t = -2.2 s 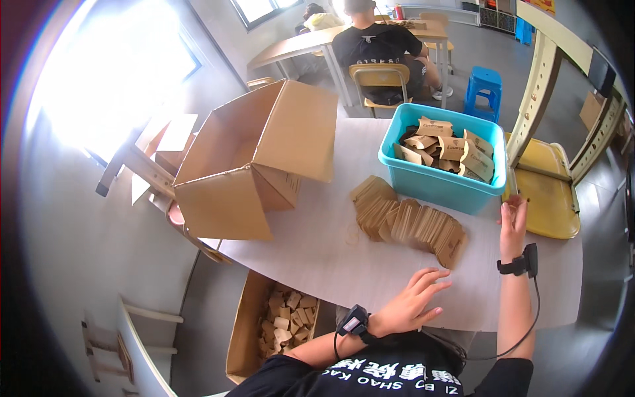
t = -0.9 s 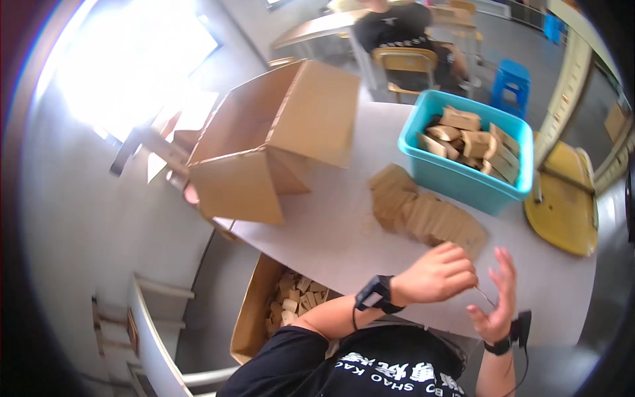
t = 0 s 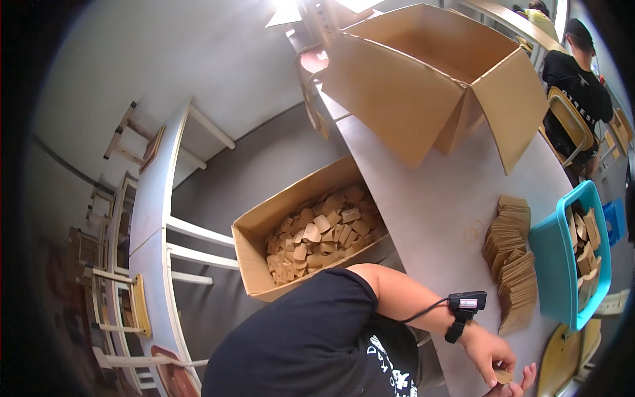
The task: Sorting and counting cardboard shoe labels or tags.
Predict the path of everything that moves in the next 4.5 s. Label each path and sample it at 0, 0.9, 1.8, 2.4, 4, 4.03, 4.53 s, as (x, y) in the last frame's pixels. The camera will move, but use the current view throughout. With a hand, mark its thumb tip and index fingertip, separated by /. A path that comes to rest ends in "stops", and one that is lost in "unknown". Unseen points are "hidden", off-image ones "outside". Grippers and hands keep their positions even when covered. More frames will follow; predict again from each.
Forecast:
brown cardboard pillow box: (503, 377) (493, 365) (488, 360) (475, 325) hidden hidden hidden
left hand: (488, 386)/(504, 373) (485, 379)/(488, 373) (473, 378)/(503, 358) (466, 350)/(491, 331) (496, 338)/(508, 328) (497, 339)/(506, 330) (503, 332)/(504, 329)
right hand: (503, 379)/(514, 380) (499, 388)/(508, 365) (502, 374)/(519, 333) (497, 345)/(521, 321) (493, 343)/(500, 340) (495, 345)/(501, 339) (505, 347)/(511, 338)

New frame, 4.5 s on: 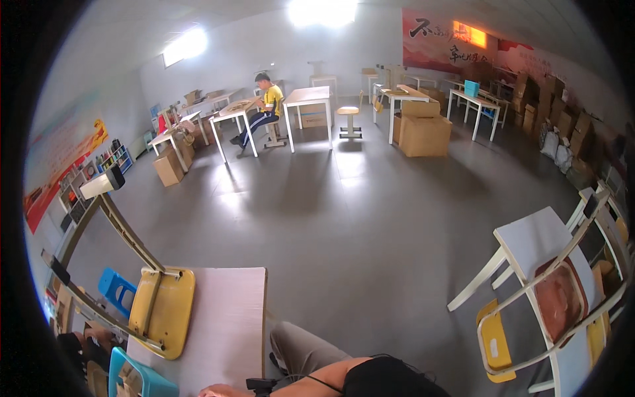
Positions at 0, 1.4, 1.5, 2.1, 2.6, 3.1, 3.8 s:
brown cardboard pillow box: hidden hidden hidden hidden hidden (113, 322) outside
left hand: outside outside outside outside outside outside/(258, 394) outside/(270, 396)
right hand: outside outside/(205, 396) outside outside outside (104, 365)/(82, 314) outside

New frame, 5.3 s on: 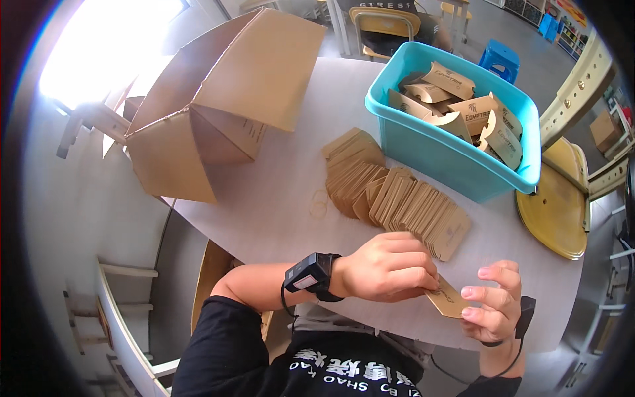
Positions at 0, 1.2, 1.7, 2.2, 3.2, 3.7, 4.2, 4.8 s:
brown cardboard pillow box: (449, 298) (425, 329) (434, 307) (431, 315) (425, 304) (466, 293) (463, 299) (461, 306)
left hand: (426, 293)/(433, 282) (414, 349)/(436, 315) (423, 332)/(446, 306) (419, 338)/(450, 300) (423, 339)/(446, 293) (454, 311)/(461, 306) (451, 306)/(459, 298) (462, 331)/(481, 303)
right hand: (449, 321)/(465, 311) (429, 339)/(442, 328) (477, 316)/(426, 267) (442, 325)/(422, 279) (420, 343)/(439, 320) (477, 314)/(466, 309) (463, 303)/(468, 291) (487, 326)/(488, 307)

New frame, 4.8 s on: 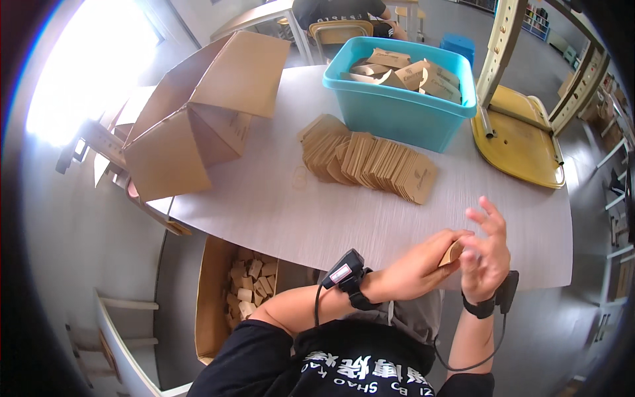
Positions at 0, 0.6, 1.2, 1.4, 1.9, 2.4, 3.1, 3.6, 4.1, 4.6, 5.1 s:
brown cardboard pillow box: (452, 254) (512, 163) (443, 73) stops
brown cardboard pillow box: (422, 180) (422, 180) (422, 180) (422, 180) (425, 177) (425, 225) (421, 223) (420, 225) (419, 221) (420, 228) (422, 212)
left hand: (457, 268)/(468, 235) (454, 235)/(463, 177) (425, 297)/(443, 282) (426, 298)/(444, 283) (422, 297)/(442, 283) (410, 226)/(419, 216) (418, 270)/(439, 219) (420, 266)/(436, 213) (422, 258)/(433, 210) (415, 265)/(434, 231) (420, 253)/(435, 231)
right hand: (476, 241)/(472, 228) (488, 176)/(522, 102) (419, 206)/(444, 139) (416, 223)/(436, 149) (418, 216)/(440, 149) (435, 277)/(424, 183) (427, 236)/(437, 224) (437, 237)/(447, 229) (434, 231)/(446, 221) (428, 246)/(434, 233) (476, 224)/(422, 183)

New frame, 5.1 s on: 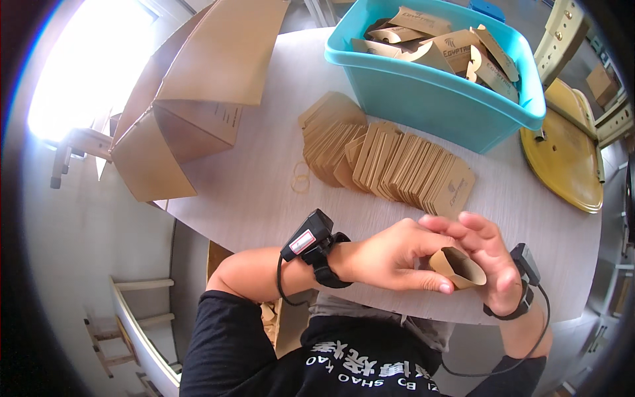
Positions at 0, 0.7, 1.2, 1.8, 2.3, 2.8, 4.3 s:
left hand: (442, 301)/(464, 270) (439, 318)/(474, 253) (440, 314)/(473, 251) (447, 292)/(479, 235) (446, 303)/(477, 233) (446, 297)/(473, 243) (458, 257)/(461, 253)
right hand: (516, 303)/(461, 219) (474, 303)/(452, 215) (480, 290)/(495, 231) (466, 277)/(455, 218) (460, 304)/(472, 277) (445, 305)/(465, 286) (480, 265)/(469, 254)

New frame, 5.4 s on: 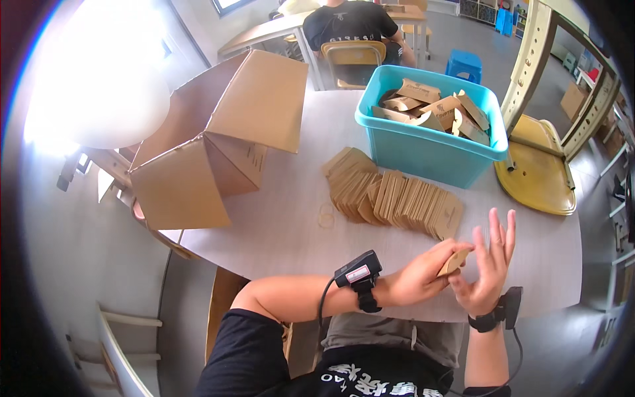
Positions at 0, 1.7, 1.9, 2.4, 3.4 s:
brown cardboard pillow box: (453, 262) (394, 98) stops
brown cardboard pillow box: (449, 216) (449, 220) (457, 214) (462, 292) (460, 288)
left hand: (453, 278)/(468, 248) (442, 337)/(456, 333) (445, 330)/(456, 328) (443, 287)/(448, 282) (455, 322)/(476, 275)
right hand: (449, 272)/(475, 228) (441, 250)/(460, 190) (446, 246)/(469, 187) (461, 329)/(447, 255) (462, 300)/(478, 288)

